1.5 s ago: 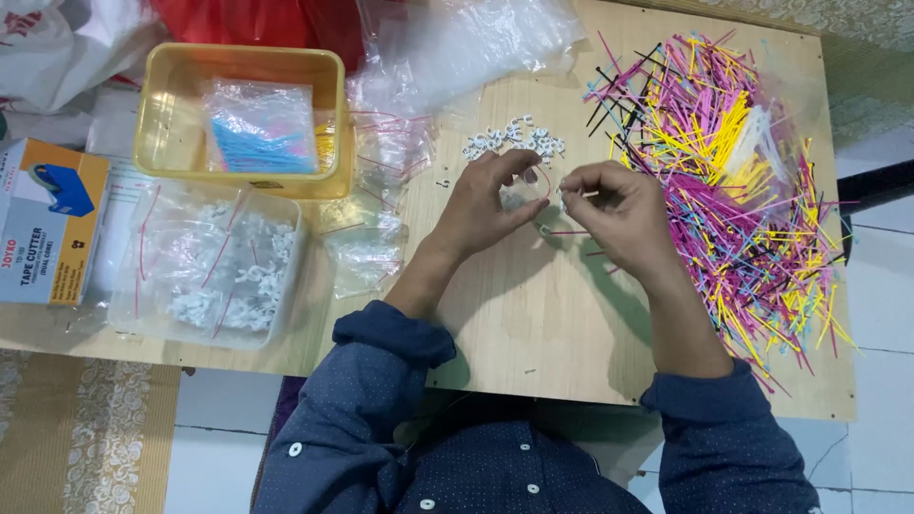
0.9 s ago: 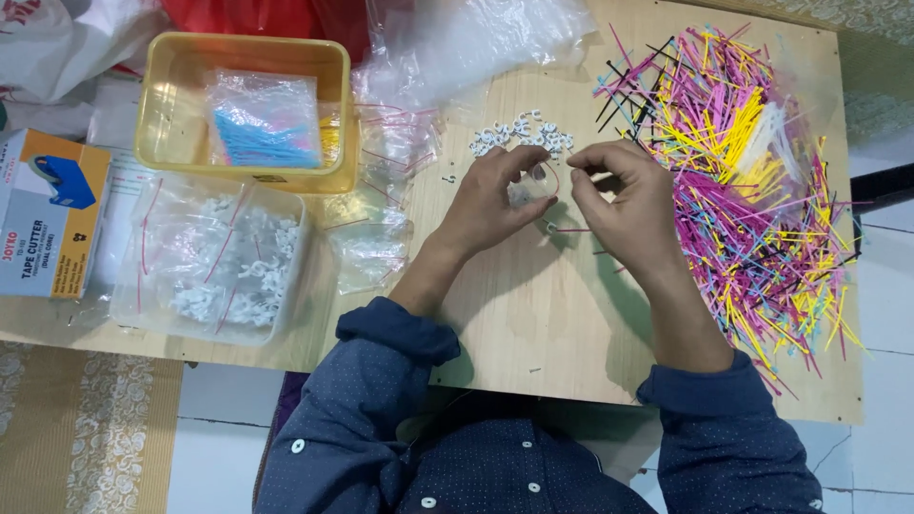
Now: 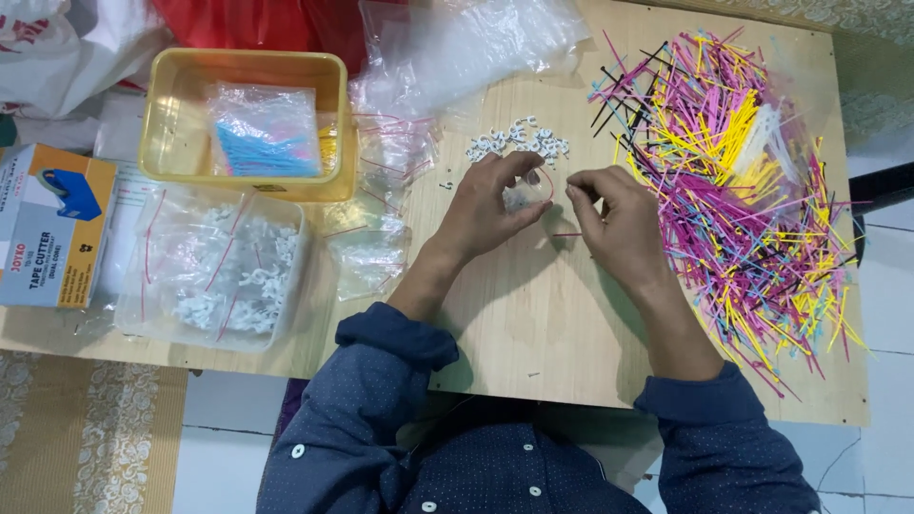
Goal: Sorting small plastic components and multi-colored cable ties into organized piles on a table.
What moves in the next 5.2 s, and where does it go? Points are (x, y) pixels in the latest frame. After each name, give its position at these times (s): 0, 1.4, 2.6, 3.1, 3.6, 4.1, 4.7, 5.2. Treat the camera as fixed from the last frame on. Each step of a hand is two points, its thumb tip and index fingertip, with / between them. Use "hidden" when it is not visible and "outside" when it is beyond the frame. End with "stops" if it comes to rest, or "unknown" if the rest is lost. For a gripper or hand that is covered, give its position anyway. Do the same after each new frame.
small clear zip bag of white clips: (526, 190) (517, 199) (213, 311) hidden hidden hidden hidden hidden
left hand: (547, 204)/(543, 160) (534, 194)/(513, 193) (183, 309)/(194, 305) (282, 280)/(252, 253) (437, 189)/(439, 183) (467, 189)/(476, 177) (485, 200)/(493, 176) (484, 203)/(497, 188)
right hand: (569, 189)/(568, 185) (526, 234)/(530, 226) (248, 314)/(232, 289) (394, 246)/(385, 237) (526, 179)/(522, 165) (516, 183)/(509, 173) (513, 193)/(506, 188) (519, 199)/(503, 190)

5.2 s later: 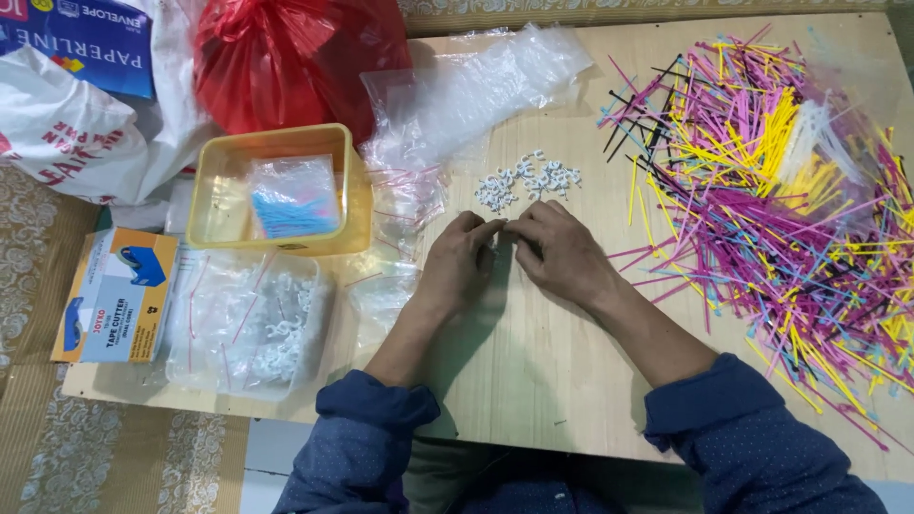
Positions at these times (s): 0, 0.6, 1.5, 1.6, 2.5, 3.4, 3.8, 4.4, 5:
left hand: (488, 247)/(501, 230) (478, 227)/(489, 214) (473, 221)/(484, 206) (478, 229)/(491, 221) (473, 223)/(483, 212) (471, 207)/(489, 199) (470, 214)/(487, 201) (473, 213)/(489, 197) (462, 213)/(479, 194)
right hand: (519, 241)/(504, 233) (526, 218)/(518, 198) (525, 226)/(512, 218) (528, 225)/(512, 219) (511, 229)/(503, 228) (495, 219)/(494, 219) (509, 214)/(507, 211) (517, 207)/(505, 201) (531, 213)/(509, 208)

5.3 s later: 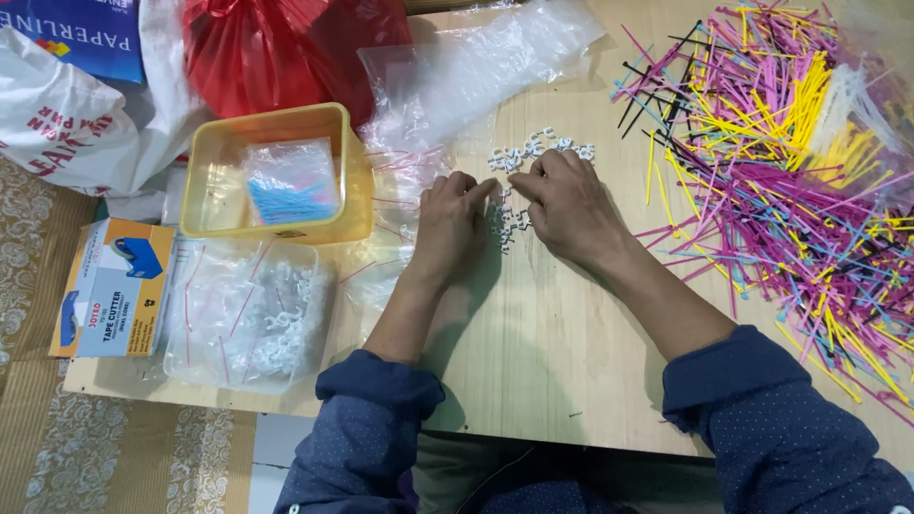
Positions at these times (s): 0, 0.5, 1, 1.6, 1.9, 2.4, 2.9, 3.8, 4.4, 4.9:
pile of white plastic cable clips: (540, 150) (540, 150) (540, 150) (540, 150) (540, 150) (557, 156) (559, 146) (534, 145) stops
left hand: (474, 204)/(494, 188) (484, 235)/(501, 212) (498, 249)/(515, 221) (497, 227)/(515, 210) (493, 218)/(504, 190) (517, 209)/(544, 183) (524, 193)/(546, 171) (518, 195)/(540, 183) stops
right hand: (540, 199)/(520, 197) (536, 228)/(523, 209) (538, 226)/(522, 217) (568, 185)/(554, 178) (591, 166)/(581, 156) (604, 172)/(587, 145) (600, 167)/(597, 156) (589, 176)/(565, 176) (595, 160)/(578, 149) (564, 177)/(564, 160)

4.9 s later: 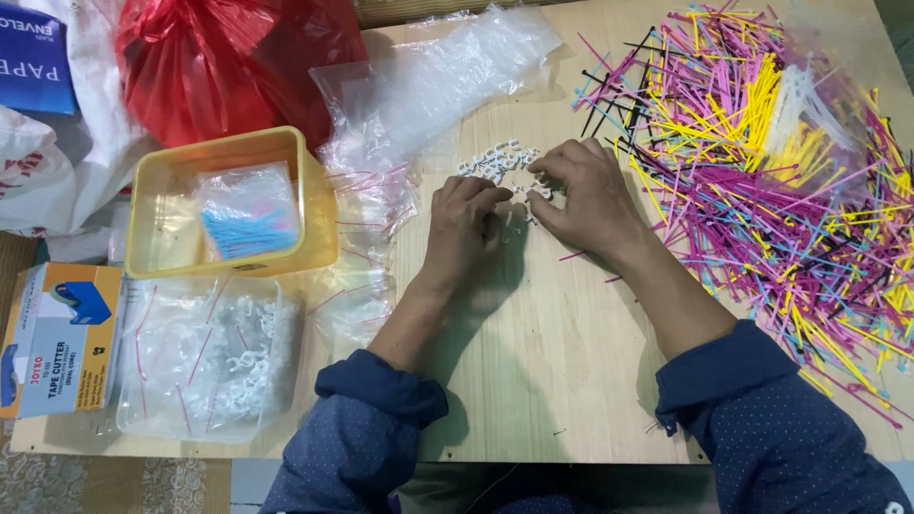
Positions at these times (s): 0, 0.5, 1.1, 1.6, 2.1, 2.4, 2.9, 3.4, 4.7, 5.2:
left hand: (491, 213)/(508, 198) (488, 210)/(505, 196) (459, 247)/(458, 223) (477, 280)/(472, 235) (479, 256)/(485, 233) (473, 252)/(480, 229) (471, 253)/(479, 229) (470, 251)/(478, 228) (470, 249)/(475, 229) (466, 258)/(479, 233)
right hand: (531, 192)/(530, 174) (542, 183)/(528, 172) (536, 213)/(512, 207) (517, 219)/(497, 215) (567, 177)/(543, 165) (569, 176)/(553, 173) (572, 197)/(571, 183) (544, 215)/(539, 212) (583, 194)/(586, 190) (508, 259)/(499, 248)

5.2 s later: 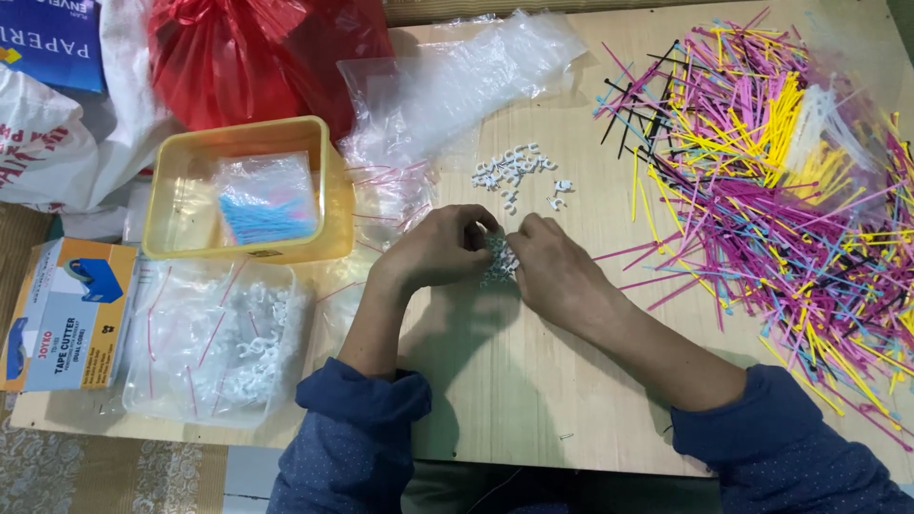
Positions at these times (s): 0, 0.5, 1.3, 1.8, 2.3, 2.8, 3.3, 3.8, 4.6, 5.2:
pile of white plastic cable clips: (513, 167) (513, 167) (513, 167) (513, 167) (513, 167) (513, 167) (510, 172) (511, 178) (505, 189) (505, 189)
small batch of white cable clips: (500, 260) (500, 266) (500, 266) (500, 266) (500, 266) (500, 266) (500, 266) (500, 266) (492, 277) (498, 268)
left hand: (484, 258)/(497, 235) (481, 254)/(492, 233) (482, 254)/(493, 233) (479, 242)/(490, 196) (483, 243)/(466, 167) (467, 212)/(470, 167) (471, 206)/(477, 180) (507, 212)/(482, 180) (466, 186)/(470, 166) (465, 186)/(468, 169)
right hand: (524, 261)/(515, 250) (562, 177)/(534, 165) (562, 167)/(554, 163) (601, 209)/(601, 208) (522, 226)/(517, 225) (547, 205)/(554, 178) (546, 195)/(550, 172) (530, 203)/(532, 177) (469, 303)/(486, 247) (463, 276)/(482, 260)

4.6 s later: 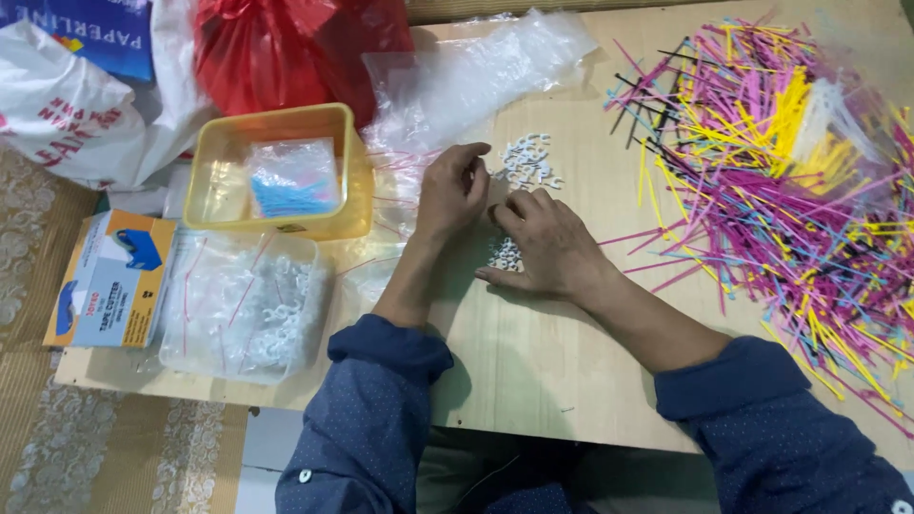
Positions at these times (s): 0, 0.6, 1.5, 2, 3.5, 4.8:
small empty clear zip bag: hidden (374, 281) (384, 299) (373, 283) (489, 169) (496, 155)
left hand: (483, 164)/(488, 145) (482, 161)/(486, 144) (596, 239)/(606, 236) (592, 246)/(604, 247) (452, 208)/(452, 202) (453, 202)/(445, 201)
right hand: (481, 273)/(499, 221) (477, 246)/(495, 232) (404, 317)/(404, 313) (420, 257)/(416, 244) (498, 170)/(495, 161) (507, 152)/(507, 156)

